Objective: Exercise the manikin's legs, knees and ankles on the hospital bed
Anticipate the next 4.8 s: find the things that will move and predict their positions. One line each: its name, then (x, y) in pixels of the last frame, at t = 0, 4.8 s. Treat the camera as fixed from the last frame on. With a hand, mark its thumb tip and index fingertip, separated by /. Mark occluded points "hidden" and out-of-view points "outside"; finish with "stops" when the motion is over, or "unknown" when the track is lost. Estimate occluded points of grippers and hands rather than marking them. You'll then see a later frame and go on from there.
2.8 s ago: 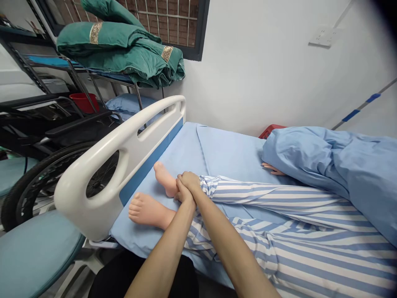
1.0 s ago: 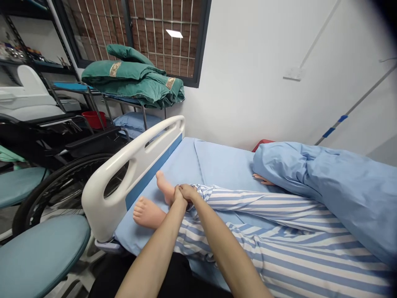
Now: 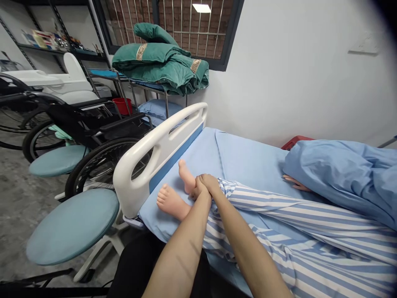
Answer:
left hand: (177, 187)/(179, 186) (197, 180)/(193, 189)

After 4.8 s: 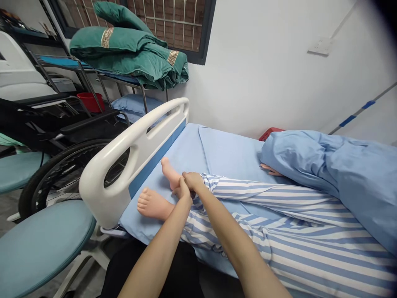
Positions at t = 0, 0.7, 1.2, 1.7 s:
left hand: (182, 178)/(178, 187) (184, 179)/(179, 186) (185, 178)/(185, 181) unknown

